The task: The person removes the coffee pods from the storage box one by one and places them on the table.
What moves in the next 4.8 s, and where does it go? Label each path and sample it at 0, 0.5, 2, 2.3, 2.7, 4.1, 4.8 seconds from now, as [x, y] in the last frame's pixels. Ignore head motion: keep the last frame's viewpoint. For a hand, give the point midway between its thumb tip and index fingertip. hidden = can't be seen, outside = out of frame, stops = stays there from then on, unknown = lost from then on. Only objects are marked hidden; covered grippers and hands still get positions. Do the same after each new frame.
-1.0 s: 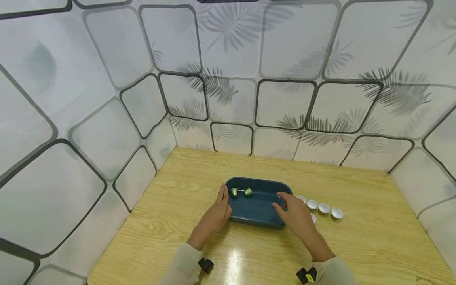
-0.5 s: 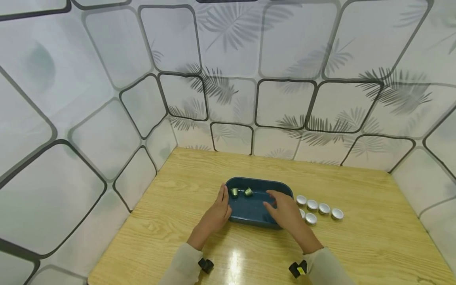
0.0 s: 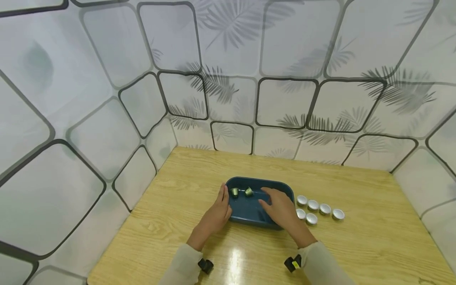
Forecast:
right hand: [259, 195] [255, 193] [244, 191] [243, 192] [243, 195] [246, 196] [250, 201]

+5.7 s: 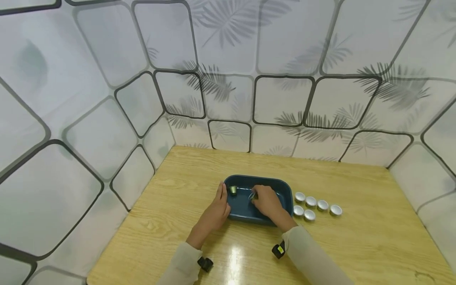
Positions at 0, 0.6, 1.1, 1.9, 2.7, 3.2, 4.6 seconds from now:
green coffee pod with white lid: [254, 196] [259, 197] [262, 198] [272, 198] [280, 202] [287, 204] [307, 213]
right hand: [251, 196] [256, 197] [260, 199] [271, 199] [278, 203] [285, 204] [305, 214]

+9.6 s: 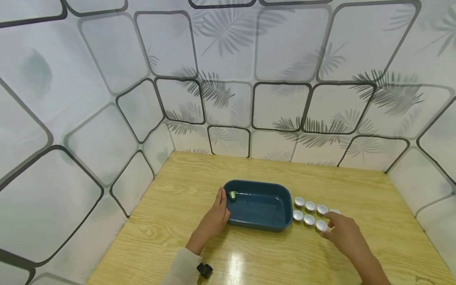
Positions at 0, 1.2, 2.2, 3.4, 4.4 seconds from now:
right hand: [321, 224] [284, 208] [260, 201] [242, 199] [232, 194]

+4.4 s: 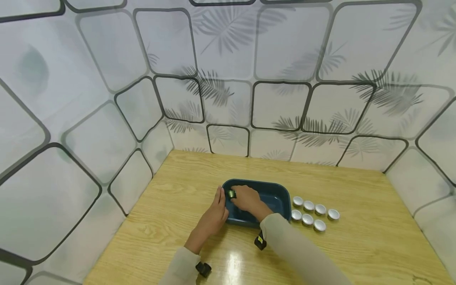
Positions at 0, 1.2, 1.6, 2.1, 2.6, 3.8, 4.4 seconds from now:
green coffee pod with white lid: [232, 194] [230, 195] [230, 196] [232, 198] [234, 201] [242, 201] [250, 202]
right hand: [231, 193] [231, 199] [231, 199] [234, 200] [235, 201] [241, 201] [248, 201]

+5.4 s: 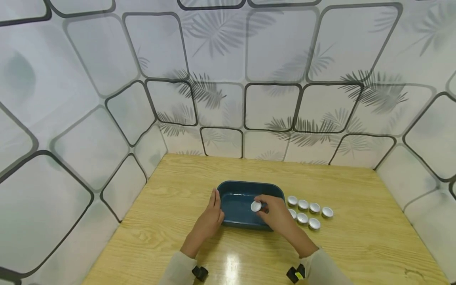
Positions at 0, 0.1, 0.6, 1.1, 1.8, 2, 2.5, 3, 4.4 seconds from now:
green coffee pod with white lid: [256, 207] [258, 207] [268, 209] [277, 211] [294, 216] [299, 217] [312, 220] [322, 222] [328, 227]
right hand: [254, 207] [256, 207] [267, 210] [275, 211] [292, 216] [297, 218] [309, 221] [321, 222] [327, 228]

